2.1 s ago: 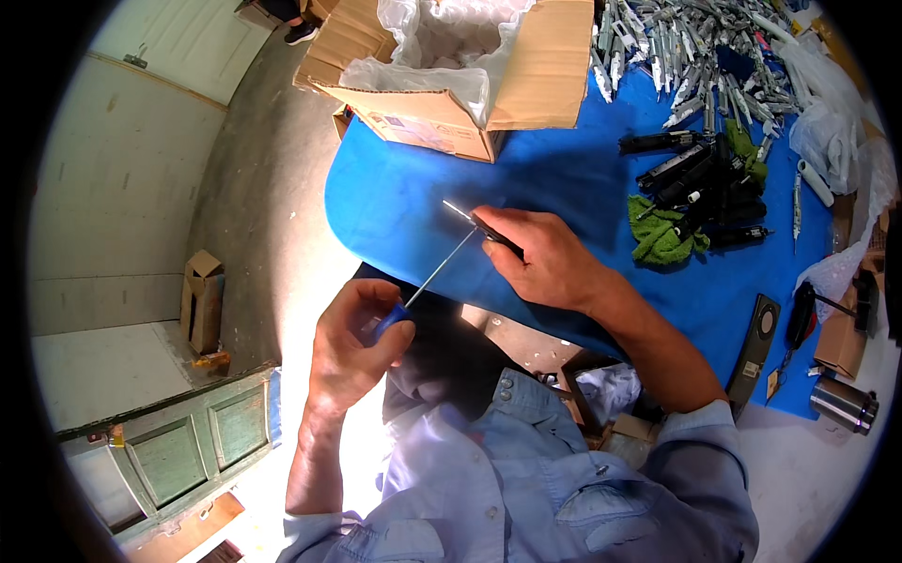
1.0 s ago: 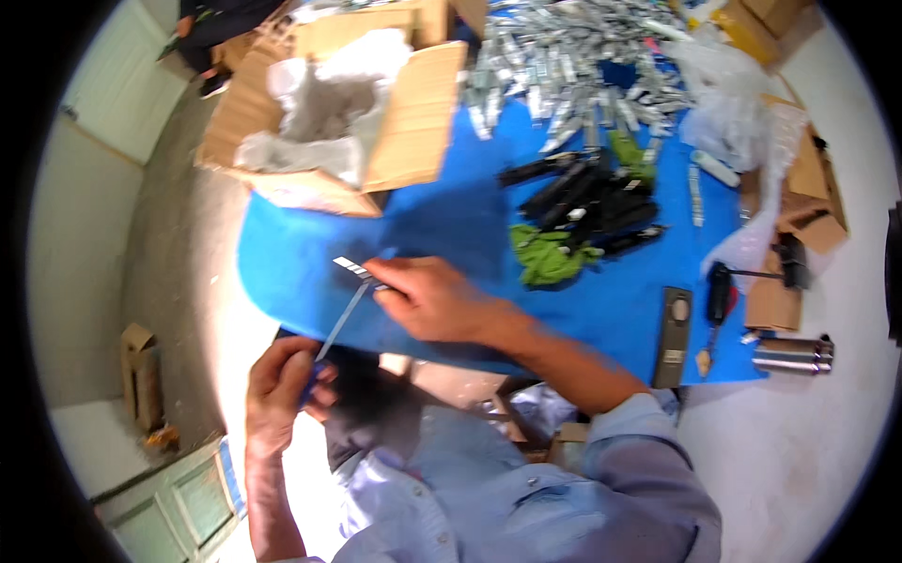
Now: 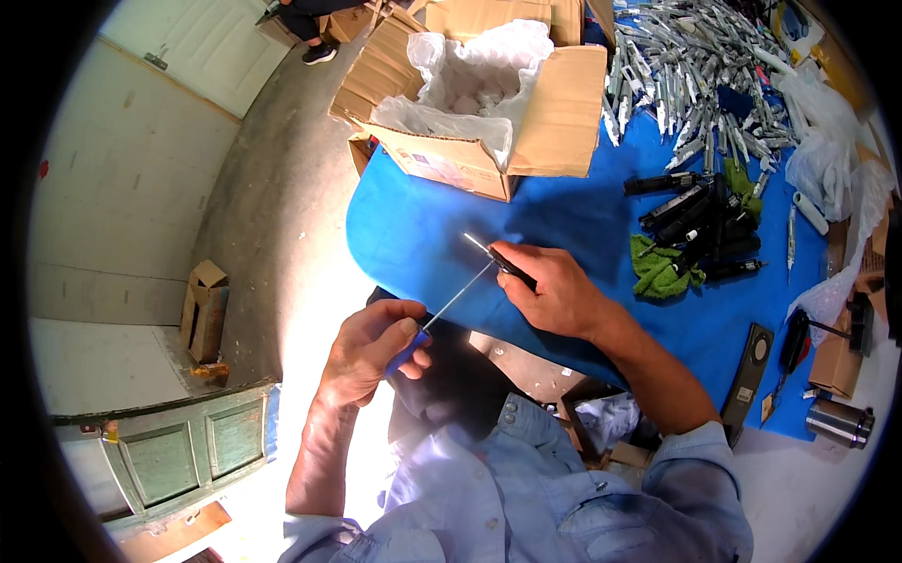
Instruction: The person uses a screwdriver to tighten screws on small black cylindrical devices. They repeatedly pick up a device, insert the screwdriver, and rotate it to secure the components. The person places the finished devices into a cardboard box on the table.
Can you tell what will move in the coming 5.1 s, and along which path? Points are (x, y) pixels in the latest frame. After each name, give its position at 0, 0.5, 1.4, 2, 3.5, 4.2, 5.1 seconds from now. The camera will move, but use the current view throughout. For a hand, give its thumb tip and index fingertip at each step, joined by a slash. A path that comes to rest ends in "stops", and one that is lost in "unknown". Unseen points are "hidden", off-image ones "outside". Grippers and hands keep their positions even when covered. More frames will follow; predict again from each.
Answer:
blue-handled screwdriver: (433, 321) (440, 321) (436, 322) (430, 308) (452, 318) (453, 316) (455, 310)
black cylindrical device body: (530, 281) (530, 279) (530, 278) (539, 269) stops
metal shaft assembly: (483, 248) (487, 246) (484, 245) (490, 240) (492, 239) (493, 238) (499, 233)
left hand: (414, 328)/(420, 315) (421, 329)/(428, 312) (431, 336)/(427, 312) (432, 332)/(427, 315) (436, 354)/(446, 321) (437, 351)/(446, 319) (442, 345)/(449, 311)

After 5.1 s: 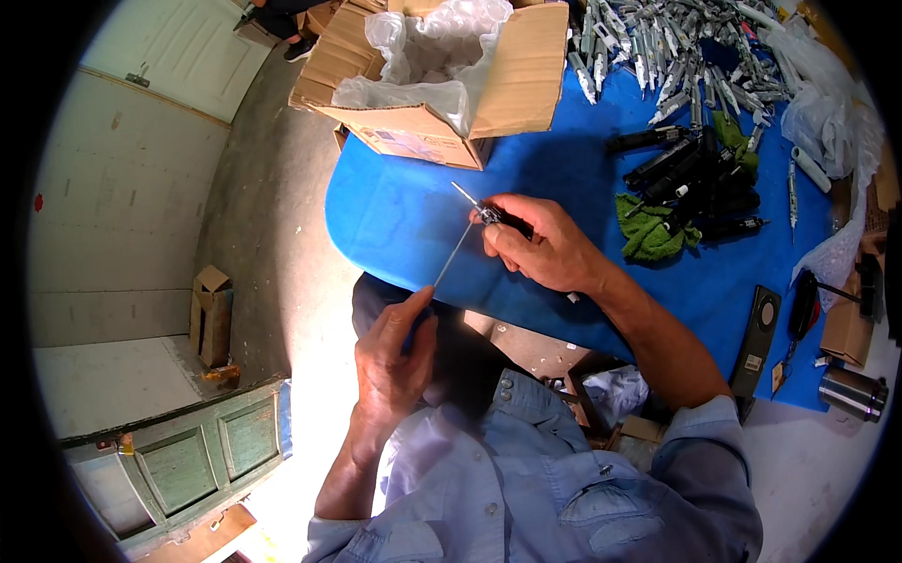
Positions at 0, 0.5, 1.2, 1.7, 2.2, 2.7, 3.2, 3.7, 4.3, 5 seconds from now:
blue-handled screwdriver: (435, 286) (435, 286) (427, 289) (421, 287) (414, 290) (412, 295) (402, 274) (456, 201) (466, 195) (466, 195)
black cylindrical device body: (527, 239) (528, 240) (522, 238) (520, 240) (523, 239) (529, 239) (537, 234) (535, 253) (526, 259) (537, 262)
metal shaft assembly: (475, 203) (476, 203) (470, 207) (467, 210) (469, 210) (475, 207) (486, 198) (492, 193) hidden hidden
left hand: (426, 323)/(428, 287) (424, 324)/(427, 290) (413, 326)/(422, 294) (386, 337)/(418, 294) (408, 318)/(409, 295) (403, 294)/(425, 297) (402, 294)/(410, 286) (448, 226)/(450, 203) (471, 230)/(473, 212) (476, 224)/(470, 210)
right hand: (487, 232)/(474, 226) (487, 234)/(475, 225) (487, 240)/(475, 223) (484, 244)/(472, 218) (487, 245)/(476, 217) (491, 243)/(480, 219) (496, 235)/(486, 215) (512, 222)/(484, 208) (498, 225)/(472, 220) (505, 220)/(479, 212)

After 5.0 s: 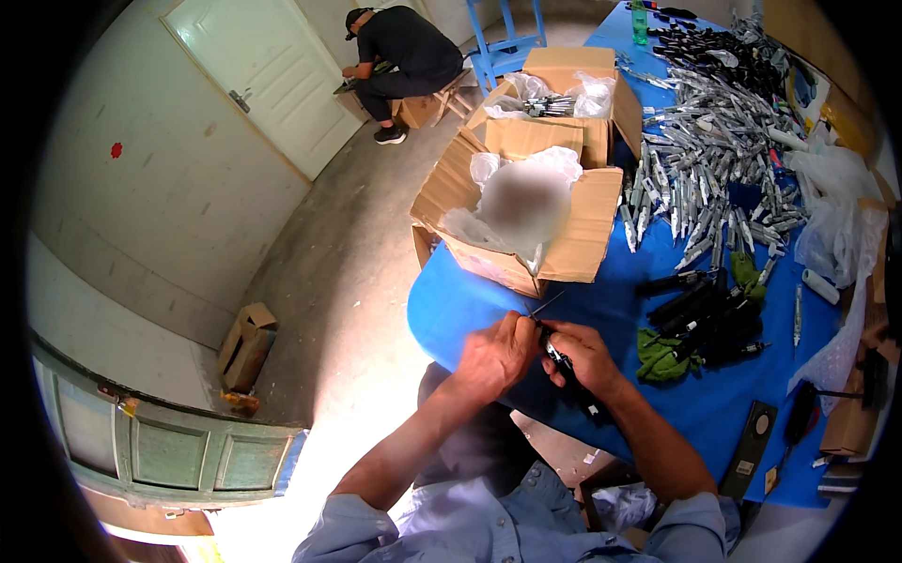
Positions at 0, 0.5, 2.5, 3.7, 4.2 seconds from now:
blue-handled screwdriver: (531, 314) (531, 314) (531, 314) (531, 314) (494, 340)
black cylindrical device body: (569, 376) (566, 372) (558, 373) (563, 366) (576, 359)
metal shaft assembly: hidden (536, 323) (527, 319) (535, 315) (553, 303)
left hand: (528, 339)/(525, 328) (497, 306)/(495, 305) (526, 326)/(518, 331) (514, 329)/(500, 331) (478, 361)/(470, 349)
right hand: (551, 339)/(531, 330) (549, 338)/(530, 330) (536, 345)/(522, 323) (544, 334)/(531, 316) (562, 320)/(547, 309)

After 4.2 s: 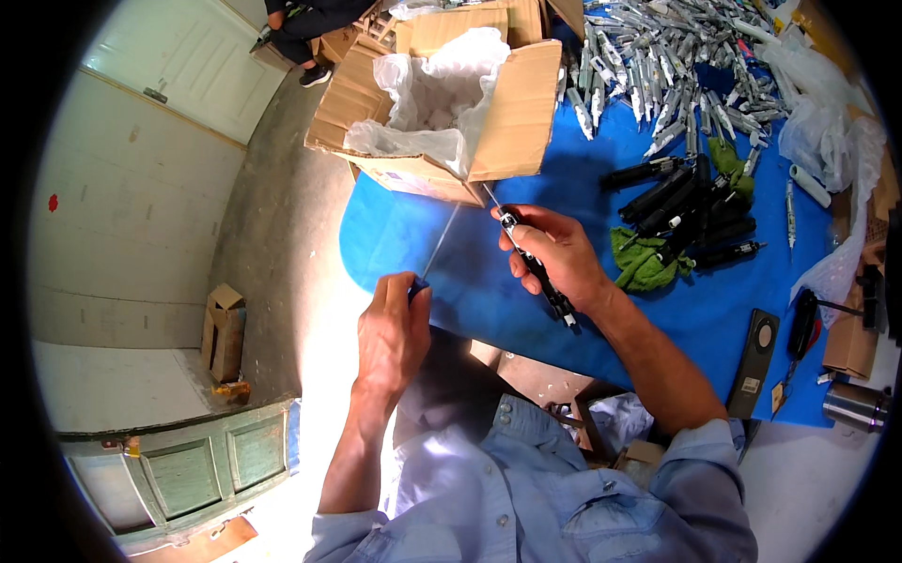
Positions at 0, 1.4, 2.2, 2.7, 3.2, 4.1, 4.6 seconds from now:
blue-handled screwdriver: (426, 272) (432, 330) stops
black cylindrical device body: (540, 273) (520, 269) (521, 269) (521, 269) (517, 274) stops
metal shaft assembly: (500, 210) (470, 247) stops
left hand: (426, 295)/(414, 282) (427, 356)/(422, 331) (426, 358)/(420, 334) (425, 358)/(420, 334) (422, 359)/(416, 336) (419, 347)/(416, 336) (422, 339)/(421, 328)
right hand: (514, 229)/(494, 218) (485, 269)/(482, 256) (484, 274)/(480, 255) (483, 269)/(485, 261) (481, 276)/(481, 253) stops

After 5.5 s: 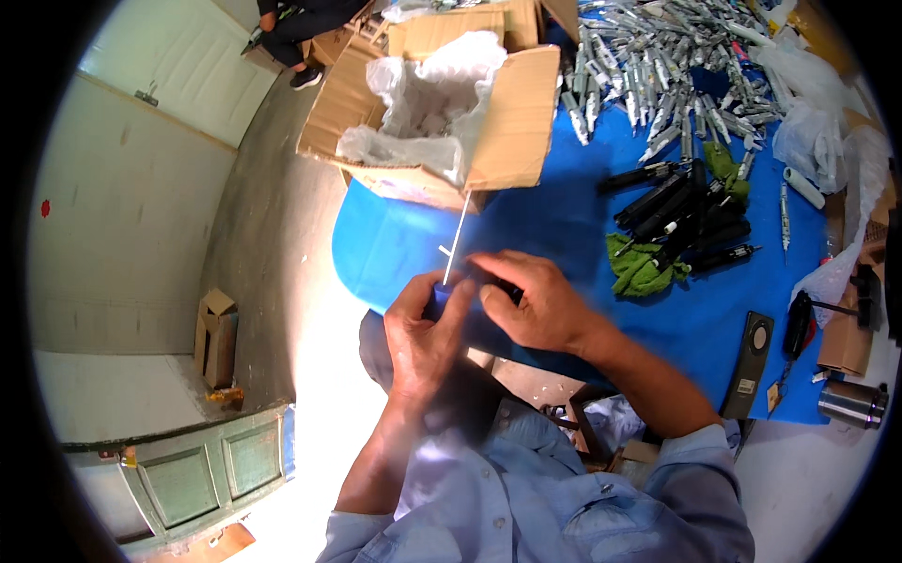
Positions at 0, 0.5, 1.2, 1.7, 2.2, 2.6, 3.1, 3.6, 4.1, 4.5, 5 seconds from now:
blue-handled screwdriver: (447, 276) (427, 271) (376, 82) (316, 114) (458, 269) stops
black cylindrical device body: (509, 290) (503, 287) (520, 302) (528, 294) (543, 292) (525, 344) (466, 400) (440, 408) (432, 406) (436, 404) (426, 395)
metal shaft assembly: (458, 259) (453, 266) (470, 256) (482, 247) (505, 239) (462, 283) (408, 362) (395, 375) (395, 377) (398, 375) (387, 370)
left hand: (465, 284)/(454, 279) (454, 277)/(462, 285) (378, 110)/(366, 113) (336, 133)/(322, 129) (456, 286)/(451, 263) (427, 291)/(438, 285) (376, 329)/(393, 360) (370, 342)/(386, 365) (368, 343)/(382, 371) (372, 351)/(390, 361) (396, 386)/(403, 363)
right hand: (488, 289)/(475, 261) (483, 295)/(464, 261) (487, 271)/(467, 262) (503, 272)/(478, 261) (527, 262)/(495, 260) (487, 311)/(463, 289) (448, 394)/(436, 398) (423, 407)/(417, 415) (414, 404)/(406, 377) (416, 395)/(416, 381) (412, 390)/(409, 380)

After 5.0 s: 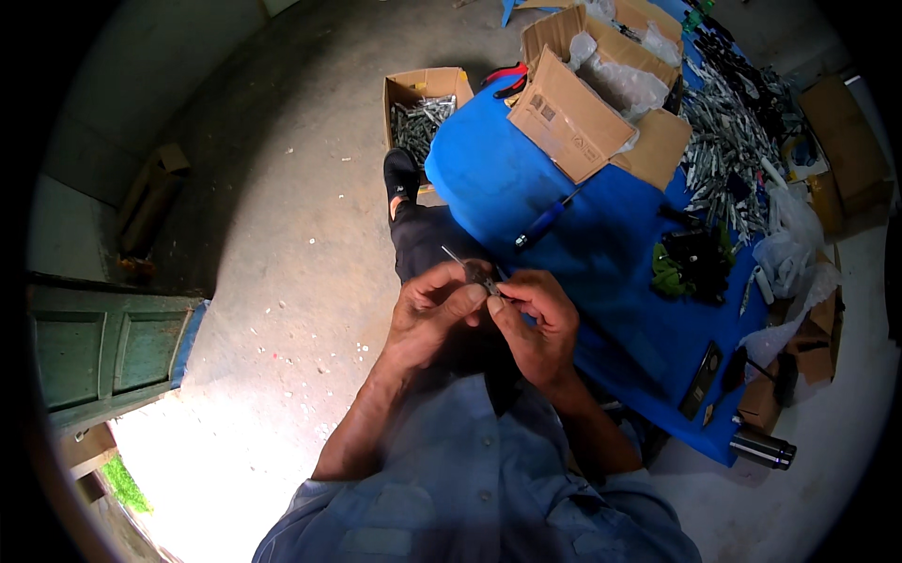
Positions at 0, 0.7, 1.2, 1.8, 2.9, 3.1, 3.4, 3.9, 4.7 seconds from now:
black cylindrical device body: (510, 308) (486, 317) (493, 313) (521, 334) (601, 303) (608, 301) (673, 316) (821, 363) hidden
metal shaft assembly: (472, 272) (470, 282) (593, 260) (745, 339) hidden hidden hidden hidden hidden
left hand: (479, 291)/(486, 272) (464, 288)/(466, 276) (467, 277)/(470, 262) (507, 293)/(513, 282) (580, 280)/(585, 262) (600, 289)/(597, 285) (593, 264)/(591, 267) (579, 251)/(573, 255) (584, 252)/(579, 255)
right hand: (494, 300)/(500, 287) (493, 311)/(498, 300) (601, 290)/(605, 279) (738, 356)/(740, 349) (596, 316)/(589, 304) (593, 310)/(597, 295) (662, 328)/(676, 308) (815, 361)/(818, 362) (816, 409)/(815, 406)

